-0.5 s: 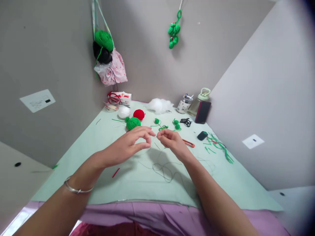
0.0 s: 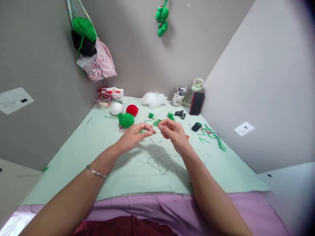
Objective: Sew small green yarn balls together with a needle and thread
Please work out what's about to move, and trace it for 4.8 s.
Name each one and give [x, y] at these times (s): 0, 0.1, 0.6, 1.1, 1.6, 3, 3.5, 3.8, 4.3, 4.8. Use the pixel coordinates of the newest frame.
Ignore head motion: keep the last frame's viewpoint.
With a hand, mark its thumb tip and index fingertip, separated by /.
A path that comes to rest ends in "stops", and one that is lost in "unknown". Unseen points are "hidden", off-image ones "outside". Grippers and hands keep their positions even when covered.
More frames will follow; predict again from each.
sewing needle: [152, 140] [152, 140] [152, 140] [152, 140] [152, 140] [152, 140] [152, 140] [152, 140] [149, 134] [145, 127]
left hand: [153, 132]/[151, 137] [153, 135]/[151, 138] [155, 144]/[153, 147] [153, 137]/[151, 140] [147, 132]/[146, 134] [149, 132]/[150, 128] [148, 131]/[145, 137] [147, 129]/[146, 135] [151, 141]/[152, 145] [145, 125]/[141, 121]
right hand: [159, 126]/[160, 128] [158, 126]/[159, 128] [163, 122]/[164, 124] [159, 126]/[158, 127] [157, 131]/[156, 130] [149, 132]/[152, 138] [147, 134]/[148, 136] [151, 132]/[152, 134] [164, 123]/[165, 125] [156, 128]/[156, 130]

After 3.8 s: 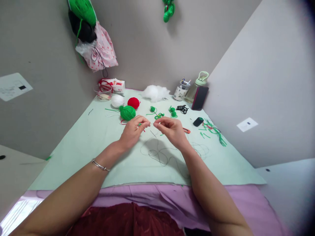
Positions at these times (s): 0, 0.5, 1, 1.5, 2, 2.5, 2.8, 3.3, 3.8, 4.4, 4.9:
sewing needle: [153, 133] [150, 126] [148, 119] [152, 122] [153, 125] [151, 120] [150, 120] [150, 121] [152, 123] stops
left hand: [150, 122]/[148, 128] [152, 135]/[153, 138] [147, 118]/[144, 113] [150, 120]/[148, 115] [152, 126]/[153, 126] [152, 122]/[151, 121] [152, 121]/[149, 124] [153, 123]/[153, 125] [157, 126]/[155, 129] stops
right hand: [154, 124]/[154, 127] [168, 116]/[168, 118] [159, 121]/[159, 123] [154, 122]/[154, 124] [156, 121]/[157, 123] [152, 123]/[154, 126] [152, 124]/[153, 125] [158, 121]/[156, 123] [158, 122]/[157, 126] stops

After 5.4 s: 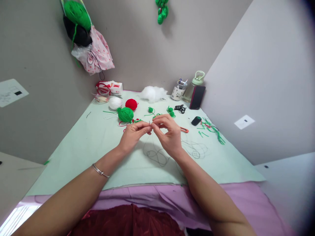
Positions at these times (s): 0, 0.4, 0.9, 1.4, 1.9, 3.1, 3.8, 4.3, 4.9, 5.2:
length of black thread: [158, 155] [158, 155] [158, 155] [158, 155] [158, 156] [158, 156] [155, 156] [156, 171] stops
right hand: [154, 124]/[153, 127] [154, 124]/[153, 127] [153, 124]/[153, 127] [154, 124]/[153, 127] [154, 124]/[153, 127] [154, 124]/[153, 127] [167, 176]/[165, 183] [163, 143]/[162, 147] [155, 125]/[154, 129] [156, 125]/[154, 130]

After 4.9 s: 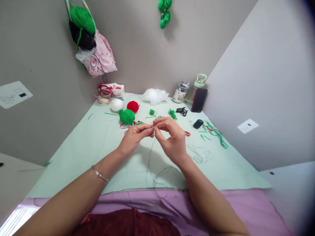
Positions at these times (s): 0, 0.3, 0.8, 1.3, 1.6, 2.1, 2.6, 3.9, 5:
length of black thread: [156, 177] [156, 177] [156, 177] [157, 177] [157, 177] [156, 177] [155, 179] [151, 135] [151, 137]
sewing needle: [152, 125] [151, 125] [152, 125] [152, 125] [152, 125] [151, 126] [155, 124] [183, 119] [155, 122]
left hand: [154, 129]/[155, 132] [154, 129]/[154, 134] [154, 130]/[155, 134] [154, 130]/[155, 134] [154, 130]/[155, 134] [154, 130]/[155, 134] [153, 131]/[154, 134] [120, 110]/[118, 116] [148, 125]/[145, 129]
right hand: [157, 128]/[156, 132] [158, 129]/[156, 133] [157, 129]/[156, 133] [157, 128]/[156, 133] [157, 128]/[155, 132] [154, 127]/[153, 128] [158, 123]/[159, 128] [182, 121]/[181, 124] [159, 123]/[157, 125]

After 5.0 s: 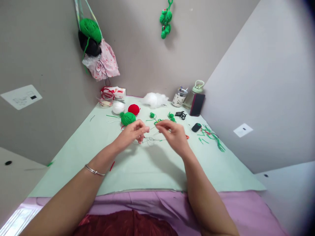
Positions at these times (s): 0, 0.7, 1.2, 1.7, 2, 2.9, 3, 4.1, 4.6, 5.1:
length of black thread: [152, 139] [164, 121] [155, 126] [145, 132] [161, 135] [164, 139] [164, 138] [167, 141] [169, 115] [164, 117]
sewing needle: [156, 125] [197, 114] [224, 107] [215, 105] [209, 104] [219, 105] [226, 106] [234, 108] [237, 108] [226, 113]
left hand: [149, 128]/[146, 132] [120, 130]/[119, 131] [106, 117]/[103, 114] [177, 141]/[177, 137] [136, 141]/[137, 148] [123, 120]/[120, 124] [135, 120]/[134, 121] [166, 139]/[169, 139] [135, 115]/[135, 114] [115, 114]/[114, 110]
right hand: [159, 126]/[157, 128] [238, 111]/[239, 115] [217, 112]/[219, 116] [177, 112]/[178, 115] [202, 109]/[204, 110] [212, 111]/[215, 111] [216, 112]/[218, 113] [222, 115]/[224, 116] [225, 113]/[228, 114] [218, 113]/[223, 114]

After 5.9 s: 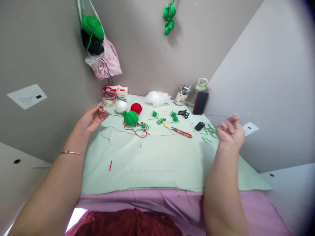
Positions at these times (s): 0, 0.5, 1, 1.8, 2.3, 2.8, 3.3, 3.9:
length of black thread: [166, 114] [167, 115] [168, 122] [168, 127] [167, 135] [167, 140] [164, 139] [155, 139]
sewing needle: [243, 116] [246, 116] [253, 121] [261, 123] [261, 125] [260, 122] [190, 112] [156, 125]
left hand: [101, 106]/[102, 107] [104, 113]/[106, 110] [106, 123]/[106, 121] [105, 127]/[104, 131] [108, 130]/[104, 131] [110, 140]/[110, 141] [127, 130]/[126, 133] [149, 127]/[147, 129]
right hand: [235, 118]/[238, 117] [237, 119]/[239, 118] [244, 124]/[247, 124] [251, 125]/[251, 126] [253, 126]/[252, 127] [251, 123]/[249, 124] [193, 112]/[192, 112] [156, 128]/[154, 127]

